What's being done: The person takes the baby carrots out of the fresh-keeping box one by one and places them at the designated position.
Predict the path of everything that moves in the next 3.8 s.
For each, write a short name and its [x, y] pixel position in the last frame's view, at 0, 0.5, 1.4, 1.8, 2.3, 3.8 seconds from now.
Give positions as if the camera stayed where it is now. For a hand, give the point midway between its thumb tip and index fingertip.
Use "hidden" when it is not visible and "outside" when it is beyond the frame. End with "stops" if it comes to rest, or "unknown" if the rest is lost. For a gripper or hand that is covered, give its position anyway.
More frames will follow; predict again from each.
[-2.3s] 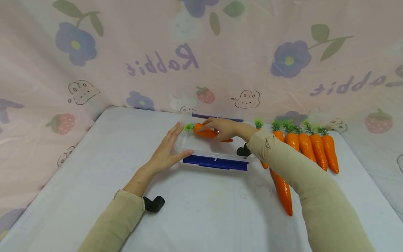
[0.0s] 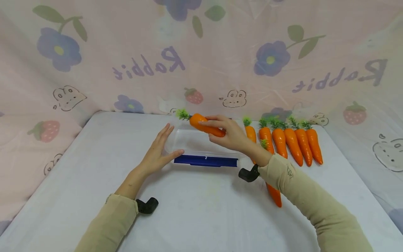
orange toy carrot with green leaves: [206, 125] [215, 125] [239, 127] [252, 131] [268, 137] hidden
right hand: [207, 129] [214, 128] [239, 130] [252, 134] [268, 139] unknown

